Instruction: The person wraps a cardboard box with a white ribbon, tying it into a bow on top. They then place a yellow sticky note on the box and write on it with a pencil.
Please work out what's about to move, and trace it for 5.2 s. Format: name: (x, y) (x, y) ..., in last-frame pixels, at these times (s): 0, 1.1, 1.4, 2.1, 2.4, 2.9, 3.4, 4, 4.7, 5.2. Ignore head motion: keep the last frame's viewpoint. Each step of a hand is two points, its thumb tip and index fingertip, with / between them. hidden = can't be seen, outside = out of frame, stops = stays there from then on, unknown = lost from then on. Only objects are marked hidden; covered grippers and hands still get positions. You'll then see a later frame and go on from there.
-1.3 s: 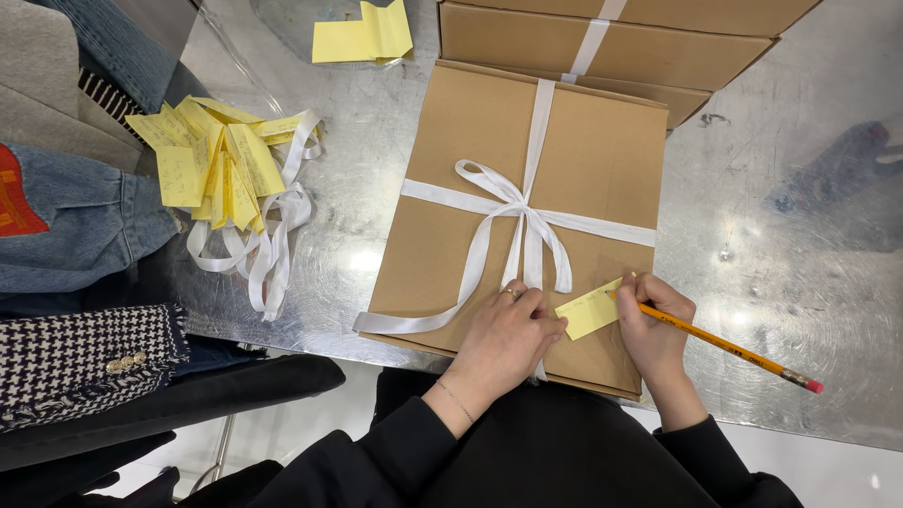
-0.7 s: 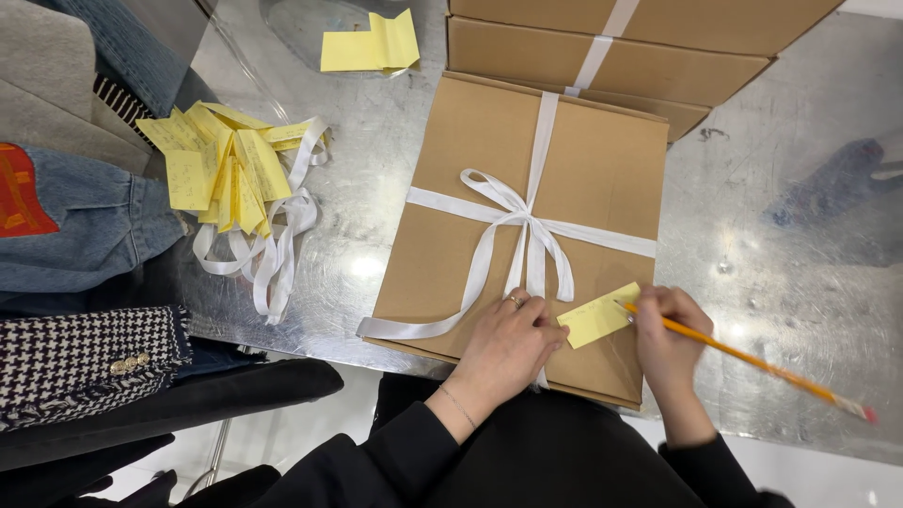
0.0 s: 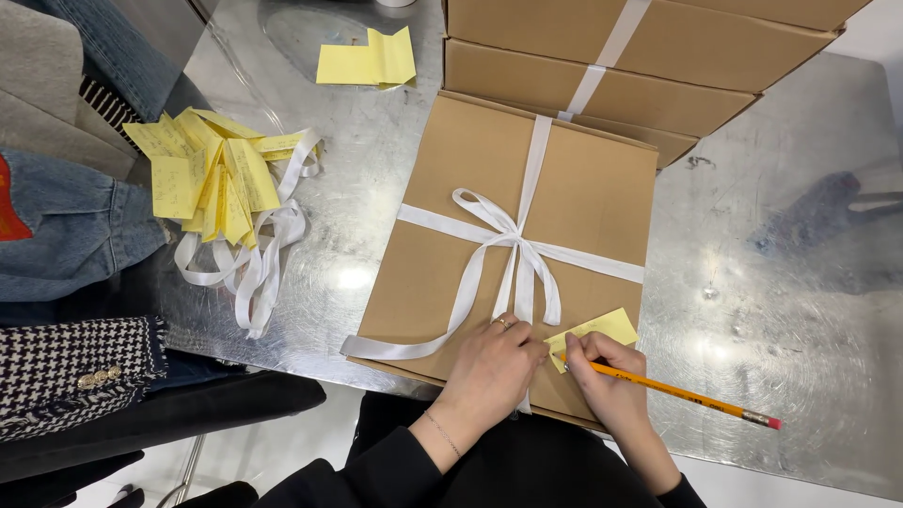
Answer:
right hand: (570, 338)/(598, 374) (577, 336)/(605, 373) (580, 333)/(609, 370) (581, 333)/(610, 367) (582, 332)/(608, 369) (578, 331)/(603, 369) (586, 327)/(600, 366) (578, 330)/(594, 368) (583, 328)/(596, 367) (590, 330)/(604, 370)

